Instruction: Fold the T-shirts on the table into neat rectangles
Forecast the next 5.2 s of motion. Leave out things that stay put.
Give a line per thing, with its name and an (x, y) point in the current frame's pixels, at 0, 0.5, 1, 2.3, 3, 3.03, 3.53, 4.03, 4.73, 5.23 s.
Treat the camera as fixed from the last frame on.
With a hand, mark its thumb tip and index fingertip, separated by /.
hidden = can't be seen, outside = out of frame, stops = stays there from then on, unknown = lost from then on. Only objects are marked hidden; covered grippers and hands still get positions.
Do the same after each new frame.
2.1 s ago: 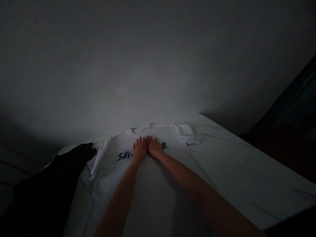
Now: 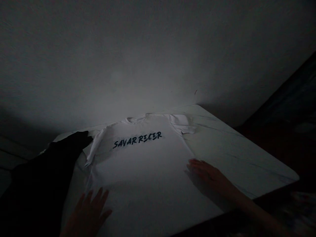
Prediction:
white T-shirt with dark lettering: (142, 166) (139, 161) (139, 156) (138, 157) (136, 158) (136, 158) (135, 157) (135, 159) (137, 160) (140, 161)
left hand: (103, 213)/(113, 198) (179, 123)/(176, 117) (179, 124)/(176, 118) (179, 124)/(175, 118) (178, 124)/(174, 118) (178, 124)/(174, 118) (180, 124)/(176, 118) (181, 124)/(176, 118) (185, 130)/(176, 119) (185, 131)/(176, 117)
right hand: (196, 170)/(188, 164) (188, 116)/(186, 114) (182, 117)/(183, 117) (168, 118)/(164, 117) (181, 127)/(179, 122) (182, 128)/(179, 123) (194, 129)/(196, 129) (193, 132)/(196, 130) (186, 122)/(188, 116) (163, 119)/(160, 117)

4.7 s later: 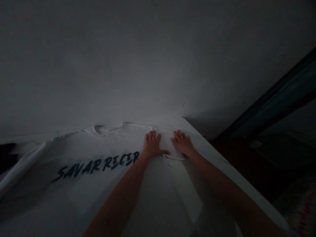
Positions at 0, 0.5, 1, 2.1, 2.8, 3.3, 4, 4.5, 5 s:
white T-shirt with dark lettering: (96, 197) (102, 198) (104, 200) (100, 206) (105, 204) stops
right hand: (171, 139)/(173, 132) (145, 133)/(141, 129) (139, 124)/(140, 123) (100, 142)/(100, 137) (59, 150)/(69, 139) stops

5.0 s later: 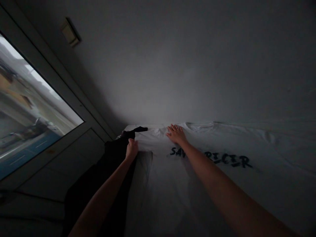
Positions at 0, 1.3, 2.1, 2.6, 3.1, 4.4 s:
white T-shirt with dark lettering: (202, 188) (204, 186) (212, 195) (211, 196) (212, 201) (214, 199)
left hand: (137, 142)/(137, 141) (178, 135)/(176, 130) (189, 158)/(195, 151) (183, 159)/(190, 151) (162, 192)/(155, 176) (184, 202)/(180, 178)
right hand: (166, 133)/(168, 127) (180, 138)/(180, 132) (194, 201)/(185, 178) (171, 199)/(167, 178) (253, 230)/(238, 195) outside/(280, 221)

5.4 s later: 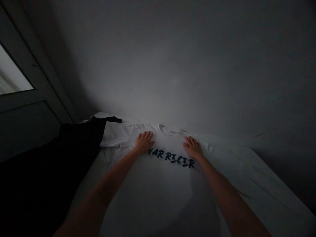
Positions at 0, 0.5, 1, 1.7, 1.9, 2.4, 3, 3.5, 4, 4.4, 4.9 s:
white T-shirt with dark lettering: (165, 183) (151, 190) (151, 196) (167, 193) (168, 194) (167, 190) (164, 180) (163, 181) (162, 180) (164, 181) (164, 183)
left hand: (153, 142)/(151, 134) (119, 163)/(116, 155) (110, 179)/(111, 176) (139, 196)/(144, 184) (142, 199)/(148, 187) (144, 186)/(146, 185) (146, 125)/(147, 125) (147, 123)/(148, 123) (146, 125)/(147, 124) (146, 137)/(149, 131) (148, 138)/(149, 132)
right hand: (183, 144)/(185, 138) (135, 130)/(134, 126) (120, 127)/(119, 126) (155, 128)/(156, 125) (159, 130)/(160, 130) (160, 130)/(161, 131) (166, 133)/(167, 136) (165, 135)/(166, 132) (166, 136)/(165, 133) (159, 127)/(159, 127) (144, 123)/(147, 124)

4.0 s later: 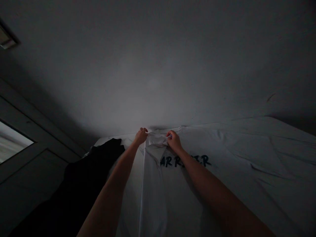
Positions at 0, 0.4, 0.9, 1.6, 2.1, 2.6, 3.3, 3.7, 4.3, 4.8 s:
white T-shirt with dark lettering: (183, 190) (184, 190) (185, 192) (186, 191) (187, 191) (185, 191) (185, 193) (189, 195) (184, 191) (188, 192)
left hand: (146, 134)/(147, 133) (149, 147)/(151, 140) (152, 148)/(151, 141) (152, 147)/(151, 140) (152, 147)/(152, 141) (150, 147)/(152, 141) (156, 151)/(153, 149) (182, 160)/(180, 156) (147, 135)/(149, 131) (149, 133)/(151, 133)
right hand: (169, 139)/(166, 136) (158, 133)/(159, 132) (144, 133)/(148, 133) (149, 138)/(145, 136) (149, 140)/(145, 137) (166, 139)/(164, 137) (179, 140)/(174, 137) (183, 136)/(179, 134) (180, 142)/(183, 133) (138, 231)/(129, 203)

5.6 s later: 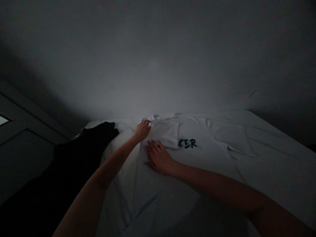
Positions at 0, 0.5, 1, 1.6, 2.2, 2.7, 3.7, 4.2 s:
white T-shirt with dark lettering: (177, 168) (176, 168) (174, 167) (179, 173) (190, 189) (195, 199) (184, 186) (175, 165)
left hand: (149, 127)/(151, 122) (154, 142)/(155, 134) (160, 148)/(161, 139) (157, 144)/(155, 138) outside/(145, 223) outside (139, 178)/(144, 166) (153, 126)/(149, 120)
right hand: (143, 167)/(143, 150) (164, 148)/(163, 145) (158, 130)/(158, 124) (164, 144)/(165, 135) (157, 224)/(149, 220) outside (160, 170)/(155, 162) (157, 131)/(160, 123)

